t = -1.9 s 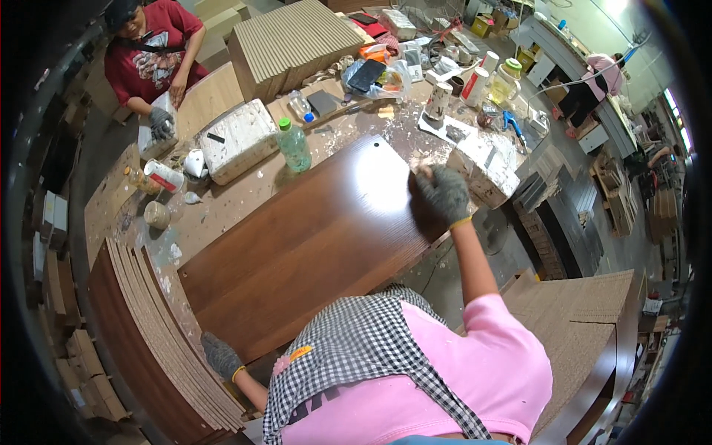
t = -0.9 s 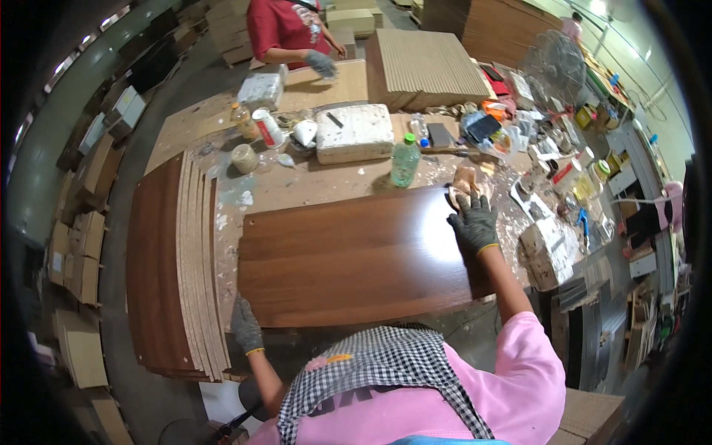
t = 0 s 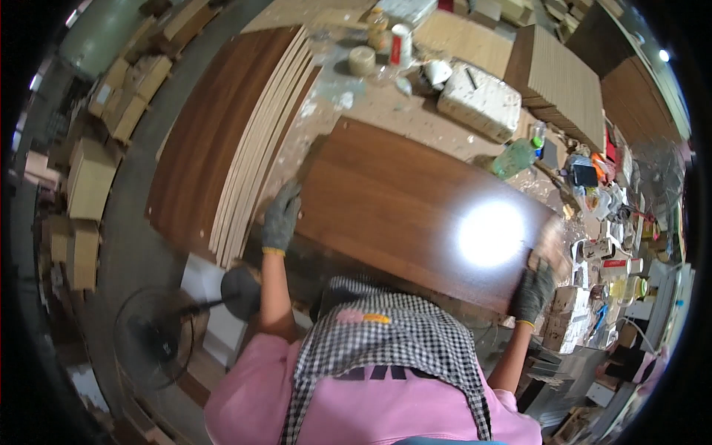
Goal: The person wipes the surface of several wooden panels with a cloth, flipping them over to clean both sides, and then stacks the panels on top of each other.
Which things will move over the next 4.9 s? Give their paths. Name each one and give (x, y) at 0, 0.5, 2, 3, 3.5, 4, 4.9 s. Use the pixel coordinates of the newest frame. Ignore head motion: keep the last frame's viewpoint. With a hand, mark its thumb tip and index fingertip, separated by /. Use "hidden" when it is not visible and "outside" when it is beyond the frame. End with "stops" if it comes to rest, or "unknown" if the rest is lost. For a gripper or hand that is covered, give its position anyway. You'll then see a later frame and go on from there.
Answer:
stained peach cloth: (551, 247) (353, 196) (500, 293) (520, 317) (483, 341) (446, 367) (427, 392)
glossy brown wooden panel: (421, 214) (425, 216) (438, 219) (441, 219) (435, 221) (426, 233) (401, 243)
left hand: (295, 199)/(294, 185) (286, 165)/(303, 175) (297, 173)/(294, 170) (301, 158)/(297, 161) (299, 154)/(296, 164) (305, 145)/(302, 146) (326, 299)/(349, 293)
right hand: (525, 273)/(537, 262) (346, 246)/(332, 221) (532, 287)/(535, 292) (542, 330)/(545, 327) (511, 324)/(505, 322) (472, 361)/(471, 356) (442, 394)/(453, 396)

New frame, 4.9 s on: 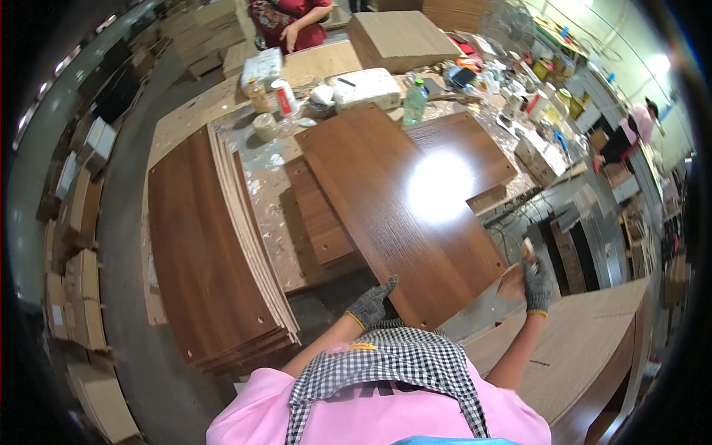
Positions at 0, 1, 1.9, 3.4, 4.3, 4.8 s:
stained peach cloth: (516, 276) hidden hidden (314, 268) (373, 170) (429, 127)
glossy brown wooden panel: (398, 211) (376, 212) (210, 273) (200, 270) (193, 233) (193, 233)
glossy brown wooden panel: (458, 150) (458, 150) (458, 150) (458, 150) (458, 150) (400, 193)
left hand: (388, 303)/(398, 280) (326, 264)/(327, 268) (182, 331)/(171, 329) (156, 312)/(150, 313) (310, 205)/(312, 186) (300, 220)/(286, 225)
right hand: (526, 264)/(533, 259) (457, 260)/(454, 269) (285, 285)/(279, 278) (320, 248)/(319, 230) (374, 193)/(371, 186) (433, 128)/(433, 125)

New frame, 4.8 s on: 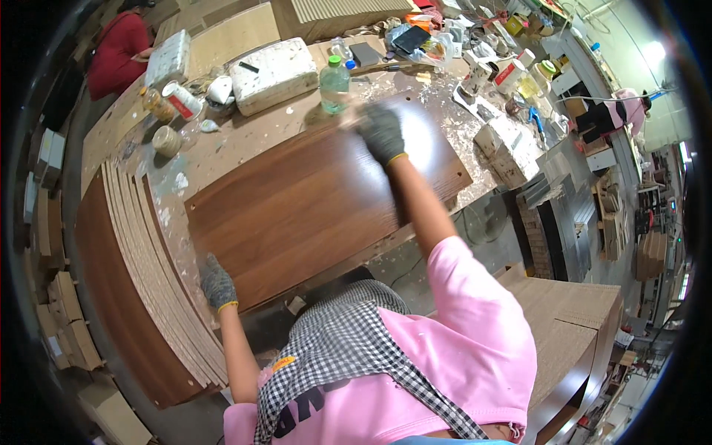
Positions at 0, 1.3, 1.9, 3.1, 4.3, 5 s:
stained peach cloth: (356, 116) (341, 117) (327, 147) (454, 127) stops
glossy brown wooden panel: (323, 200) (318, 201) (318, 196) (337, 189) (329, 195) (331, 210)
left hand: (209, 256)/(200, 258) (224, 279)/(211, 270) (220, 275)/(213, 269) (286, 187)/(276, 162) (326, 124)/(316, 135) (325, 125)/(319, 134)
right hand: (357, 123)/(358, 117) (323, 151)/(334, 135) (337, 171)/(334, 157) (479, 100)/(481, 102) (478, 112)/(484, 110) (427, 62)/(430, 60)

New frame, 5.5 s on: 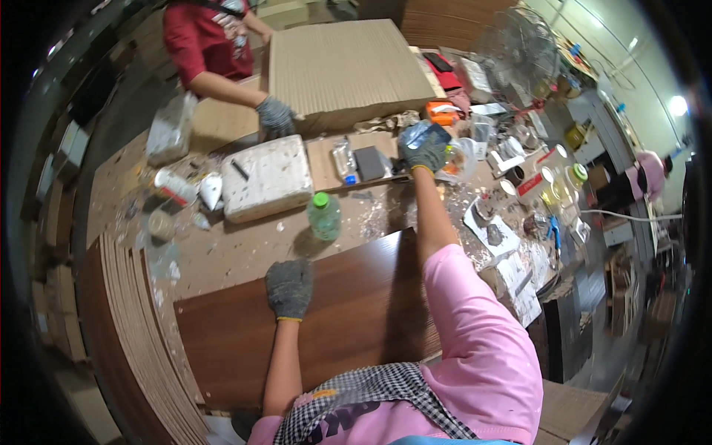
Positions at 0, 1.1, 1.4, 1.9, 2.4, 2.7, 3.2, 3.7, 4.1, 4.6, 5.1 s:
glossy brown wooden panel: (311, 323) (333, 310) (333, 312) (333, 312) (337, 309) (335, 308) (333, 312) (336, 316) (324, 315) (310, 320) (329, 315)
black smartphone: (419, 136) (439, 146) (439, 146) (439, 146) (440, 146) (429, 145) (423, 146) (432, 145) stops
small sanding block: hidden hidden hidden hidden hidden hidden hidden hidden hidden (481, 306) (472, 360)
left hand: (308, 267)/(302, 273) (311, 263)/(304, 266) (304, 263)/(297, 264) (305, 262)/(296, 263) (305, 261)/(297, 263) (306, 262)/(300, 263) (300, 269)/(295, 270) (301, 262)/(295, 266) (305, 257)/(296, 258) (306, 257)/(303, 261) (310, 258)/(310, 248)
right hand: (418, 132)/(430, 132) (482, 204)/(488, 210) (495, 230)/(496, 229) (490, 235)/(494, 228) (449, 152)/(443, 151) (443, 127)/(444, 116) (442, 136)/(436, 137) (478, 223)/(490, 222) (482, 218)/(490, 215) (483, 312)/(477, 302) (477, 366)/(472, 358)

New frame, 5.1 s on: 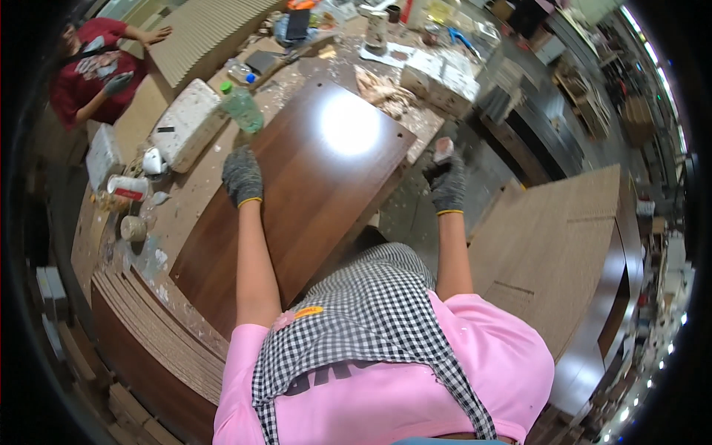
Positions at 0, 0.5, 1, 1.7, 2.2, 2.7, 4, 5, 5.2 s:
stained peach cloth: (382, 91) (382, 91) (382, 91) (382, 91) (382, 91) (382, 91) (382, 91) (347, 166) (430, 143)
glossy brown wooden panel: (295, 195) (300, 194) (296, 198) (284, 217) (279, 229) (270, 233) (295, 215) (286, 208) (287, 206)
small sanding block: (443, 150) (437, 137) (426, 137) (367, 204) (318, 265) (249, 366) hidden hidden hidden
left hand: (247, 152)/(244, 149) (246, 151)/(241, 148) (219, 176)/(217, 168) (187, 283)/(174, 285) (197, 278)/(188, 288) (200, 277)/(186, 283) (188, 297)/(179, 298) (189, 286)/(175, 290) (187, 284)/(173, 287)
right hand: (452, 152)/(443, 149) (432, 151)/(437, 131) (425, 148)/(437, 129) (370, 216)/(369, 193) (327, 275)/(322, 253) (266, 363)/(244, 363) (382, 55)/(387, 57) (364, 179)/(351, 164) (434, 135)/(435, 130)

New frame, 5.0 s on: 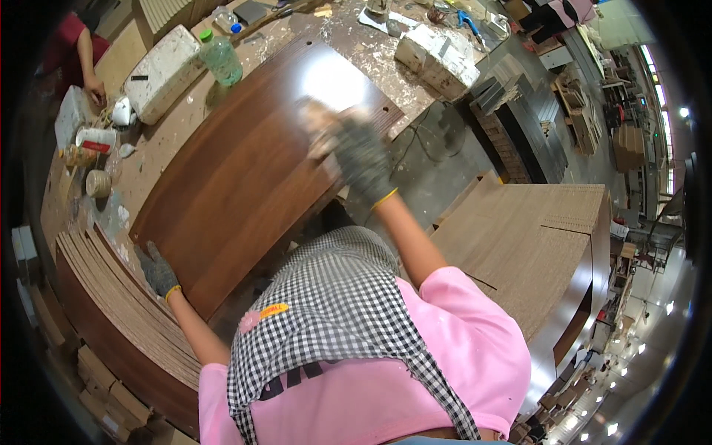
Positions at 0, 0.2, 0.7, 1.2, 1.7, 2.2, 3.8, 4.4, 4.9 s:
stained peach cloth: (326, 131) (418, 122) (287, 168) (214, 348) (196, 303) (342, 142) (146, 284) (219, 200) (435, 98)
glossy brown wooden panel: (256, 167) (257, 164) (253, 177) (242, 186) (235, 190) (243, 190) (229, 188) (249, 187) (259, 166)
left hand: (148, 244)/(135, 247) (147, 241)/(134, 243) (150, 224)/(132, 218) (153, 223)/(132, 213) (157, 218)/(134, 207) (149, 222)/(128, 215) (177, 293)/(169, 290) (171, 289)/(170, 281) (174, 272)/(158, 276)
right hand: (342, 148)/(331, 129) (424, 113)/(426, 109) (308, 192)/(289, 171) (238, 357)/(226, 357) (221, 305)/(202, 294) (368, 169)/(365, 143) (167, 283)/(146, 271) (253, 224)/(244, 211) (427, 115)/(432, 107)

